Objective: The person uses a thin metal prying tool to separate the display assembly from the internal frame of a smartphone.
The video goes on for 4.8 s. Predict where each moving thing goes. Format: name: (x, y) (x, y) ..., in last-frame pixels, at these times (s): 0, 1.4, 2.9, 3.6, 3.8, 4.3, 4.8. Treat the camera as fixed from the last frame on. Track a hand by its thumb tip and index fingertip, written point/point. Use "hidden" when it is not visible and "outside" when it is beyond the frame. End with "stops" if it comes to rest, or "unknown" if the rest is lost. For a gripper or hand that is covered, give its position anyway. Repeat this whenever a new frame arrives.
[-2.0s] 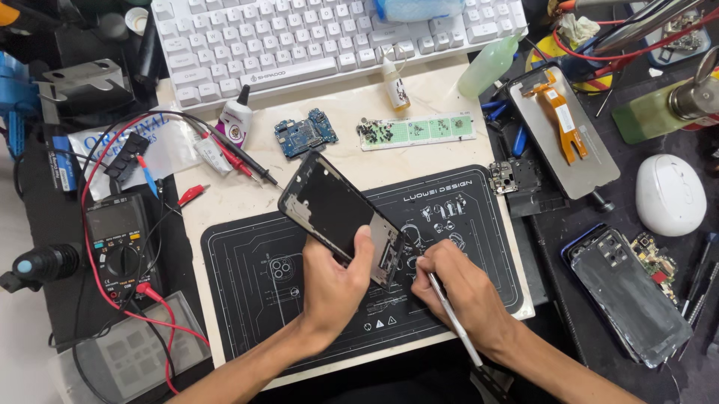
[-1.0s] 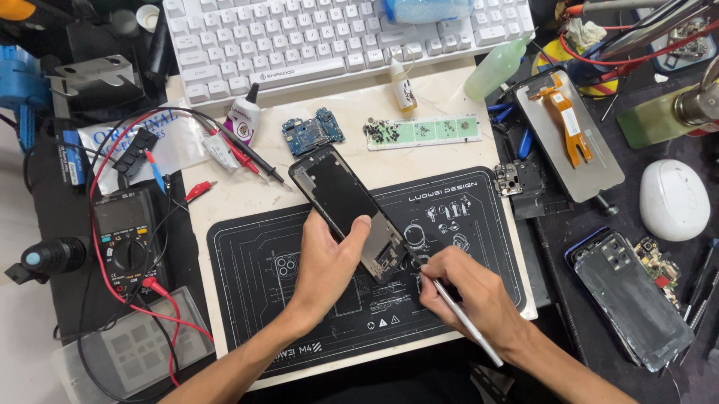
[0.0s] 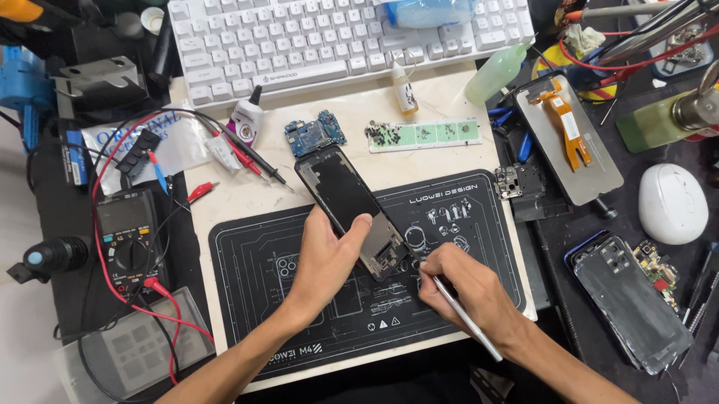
left hand: (367, 215)/(366, 205) (367, 214)/(366, 207) (367, 213)/(366, 207) (366, 214)/(367, 212) (364, 213)/(365, 211) (367, 215)/(364, 211) (346, 257)/(340, 194)

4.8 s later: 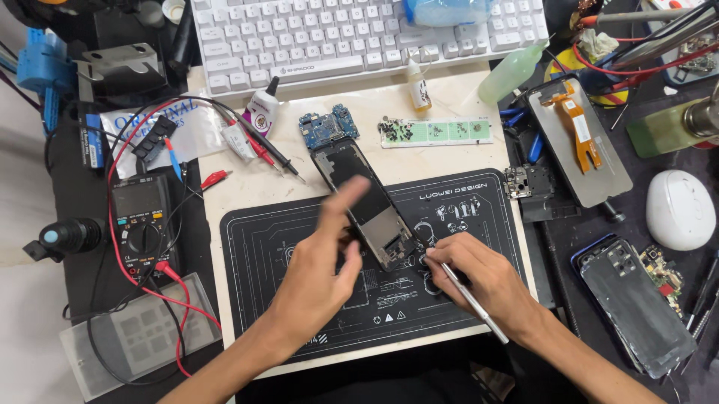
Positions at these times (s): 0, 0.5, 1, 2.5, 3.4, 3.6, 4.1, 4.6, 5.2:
left hand: (355, 249)/(353, 186) (359, 238)/(376, 206) (360, 239)/(375, 207) (361, 241)/(377, 213) (364, 243)/(382, 211) stops
right hand: (431, 271)/(434, 255) (428, 272)/(434, 252) (424, 269)/(430, 248) (425, 269)/(432, 253) (440, 274)/(451, 265) (440, 277)/(447, 263) stops

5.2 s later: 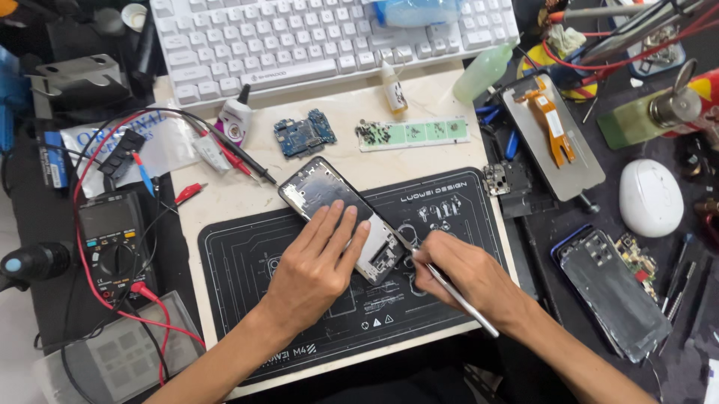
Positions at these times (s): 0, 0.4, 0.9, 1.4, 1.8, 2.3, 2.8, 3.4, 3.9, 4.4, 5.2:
black smartphone frame: (343, 220) (343, 220) (348, 235) stops
thin silver prying tool: (447, 285) (448, 286) (455, 299) (449, 293) (454, 302) (445, 299) (445, 298) (442, 294) (434, 287) (417, 273) (457, 292)
left hand: (344, 254)/(364, 220) (344, 254)/(362, 220) (348, 271)/(366, 234) stops
right hand: (415, 277)/(427, 264) (413, 271)/(420, 255) (420, 283)/(425, 269) (417, 282)/(422, 267) (419, 282)/(424, 270) (415, 283)/(424, 273) (415, 283)/(428, 273) (406, 277)/(413, 261) (406, 271)/(411, 259) (386, 258)/(394, 249) (421, 275)/(429, 264)

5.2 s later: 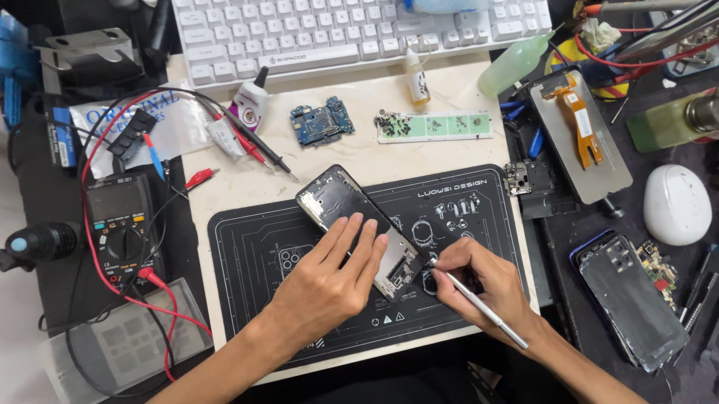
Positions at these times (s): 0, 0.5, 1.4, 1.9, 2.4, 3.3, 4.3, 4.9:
thin silver prying tool: (472, 297) (475, 301) (473, 316) (446, 293) (441, 286) (439, 291) (444, 281) (440, 279)
right hand: (435, 278)/(443, 267) (433, 280)/(441, 268) (443, 299)/(451, 284) (418, 276)/(429, 267) (413, 270)/(422, 255) (412, 269)/(417, 257) (413, 263)/(421, 251) (411, 264)/(418, 249)

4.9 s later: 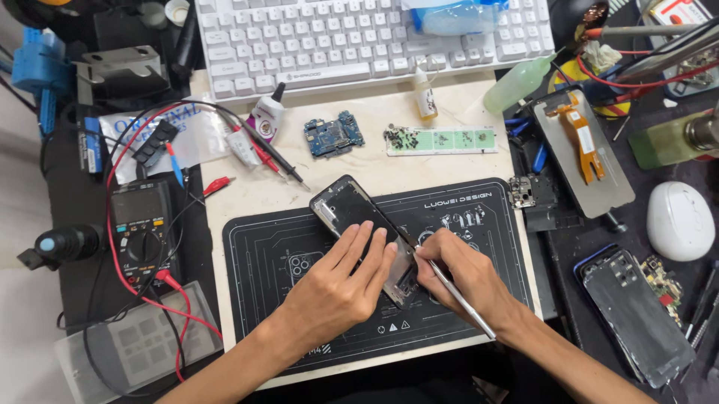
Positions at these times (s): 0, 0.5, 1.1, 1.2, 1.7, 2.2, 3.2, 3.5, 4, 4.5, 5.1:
thin silver prying tool: (447, 285) (448, 286) (451, 229) (449, 225) (435, 236) (486, 266) (472, 307) (476, 304) (461, 297) (473, 308) (439, 276)
right hand: (419, 269)/(426, 255) (419, 271)/(425, 258) (405, 237)/(401, 220) (400, 233)/(399, 223) (409, 227)/(414, 220) (461, 256)/(460, 238) (443, 293)/(451, 282) (445, 294)/(455, 281) (436, 290)/(445, 278) (440, 292)/(448, 282) (413, 271)/(423, 256)

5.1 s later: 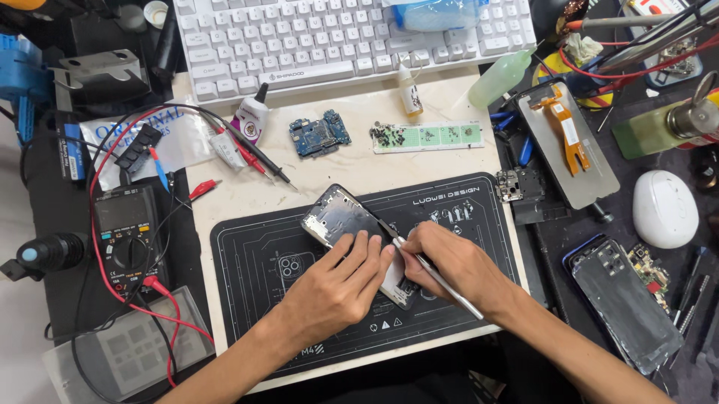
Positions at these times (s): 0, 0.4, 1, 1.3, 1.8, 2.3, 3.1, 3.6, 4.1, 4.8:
black smartphone frame: (362, 245) (360, 248) (363, 247) (365, 246) (369, 245) (369, 244) (394, 254) (417, 261) stops
thin silver prying tool: (430, 269) (430, 269) (433, 273) (432, 269) (431, 264) (441, 263) (442, 234) (446, 246) (461, 237) (456, 238)
left hand: (366, 275)/(385, 245) (362, 274)/(379, 243) (334, 264)/(363, 234) (339, 267)/(365, 233) (345, 266)/(367, 233) (346, 264)/(368, 232) (372, 280)/(393, 254) (398, 294)/(410, 265) stops
right hand: (405, 265)/(414, 250) (404, 266)/(411, 252) (402, 261)/(410, 250) (403, 260)/(411, 249) (403, 258)/(409, 243) (404, 240)/(401, 225) (408, 226)/(409, 212) (430, 247)/(430, 218) (428, 228)/(429, 209) (420, 238)/(426, 221)

